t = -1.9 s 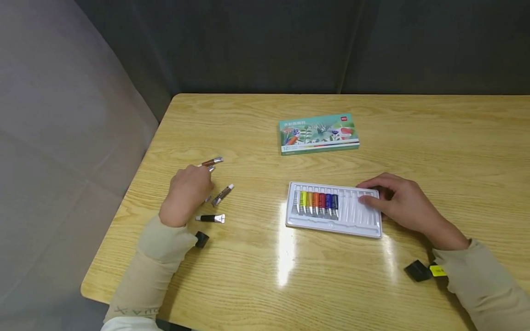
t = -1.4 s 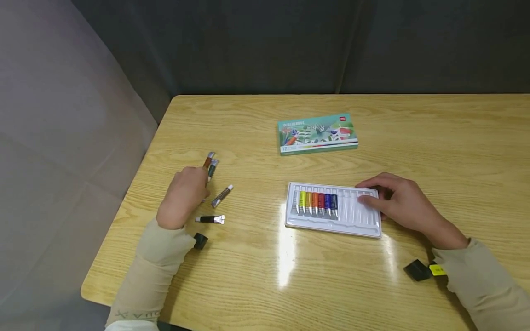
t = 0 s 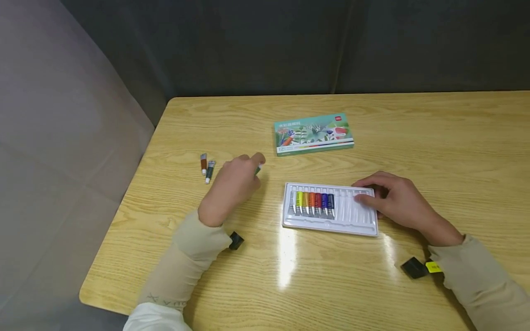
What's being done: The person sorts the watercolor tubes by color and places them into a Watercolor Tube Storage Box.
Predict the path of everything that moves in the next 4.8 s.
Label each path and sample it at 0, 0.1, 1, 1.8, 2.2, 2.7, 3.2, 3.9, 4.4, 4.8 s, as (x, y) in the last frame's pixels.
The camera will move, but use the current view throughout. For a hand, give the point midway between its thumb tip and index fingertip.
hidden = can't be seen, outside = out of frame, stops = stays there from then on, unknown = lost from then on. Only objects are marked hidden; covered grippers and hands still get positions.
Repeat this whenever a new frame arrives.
green paint tube: (257, 171) (264, 172) (326, 183) (346, 199) (346, 198) (343, 200) (339, 200) (339, 207) stops
left hand: (266, 169) (274, 170) (336, 180) (356, 197) (355, 197) (352, 197) (348, 197) (345, 199) stops

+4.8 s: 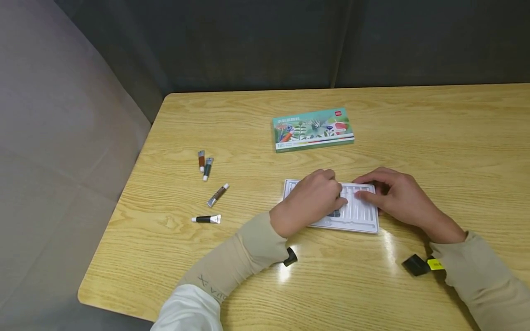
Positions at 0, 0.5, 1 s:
left hand: (344, 199) (343, 198) (310, 170)

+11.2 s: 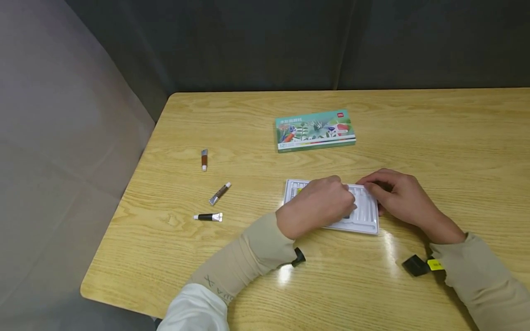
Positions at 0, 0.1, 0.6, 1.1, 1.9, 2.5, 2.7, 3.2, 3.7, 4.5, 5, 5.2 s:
reddish-brown paint tube: (205, 160) (205, 160) (205, 160) (205, 160) (205, 160) (205, 160) (205, 160) (205, 160) (207, 161) (220, 158) stops
left hand: (348, 205) (348, 205) (350, 205) (331, 193) (273, 160) (248, 151) (236, 147) (215, 150) (218, 158) (232, 160) (236, 161) (237, 162)

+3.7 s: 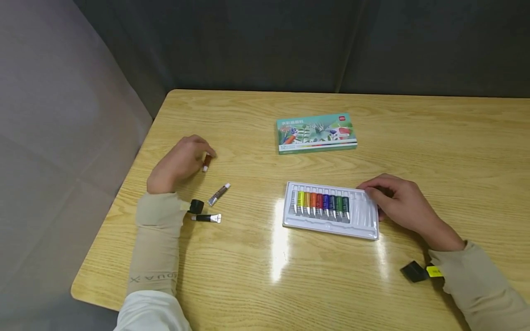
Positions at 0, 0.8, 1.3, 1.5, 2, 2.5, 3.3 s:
reddish-brown paint tube: (207, 161) (220, 158) (221, 160) (222, 160) (228, 160) (254, 162) (316, 179)
left hand: (218, 158) (232, 160) (236, 161) (238, 162) (245, 158) (270, 161) (327, 176)

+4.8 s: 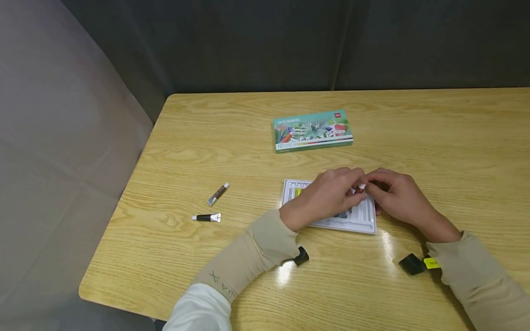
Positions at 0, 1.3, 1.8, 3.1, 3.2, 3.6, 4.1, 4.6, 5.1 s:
reddish-brown paint tube: (356, 190) (352, 206) (351, 207) (349, 208) (349, 208) (349, 202) stops
left hand: (369, 190) (361, 197) (358, 200) (355, 200) (355, 200) (333, 189) (300, 177) (253, 178) (237, 185)

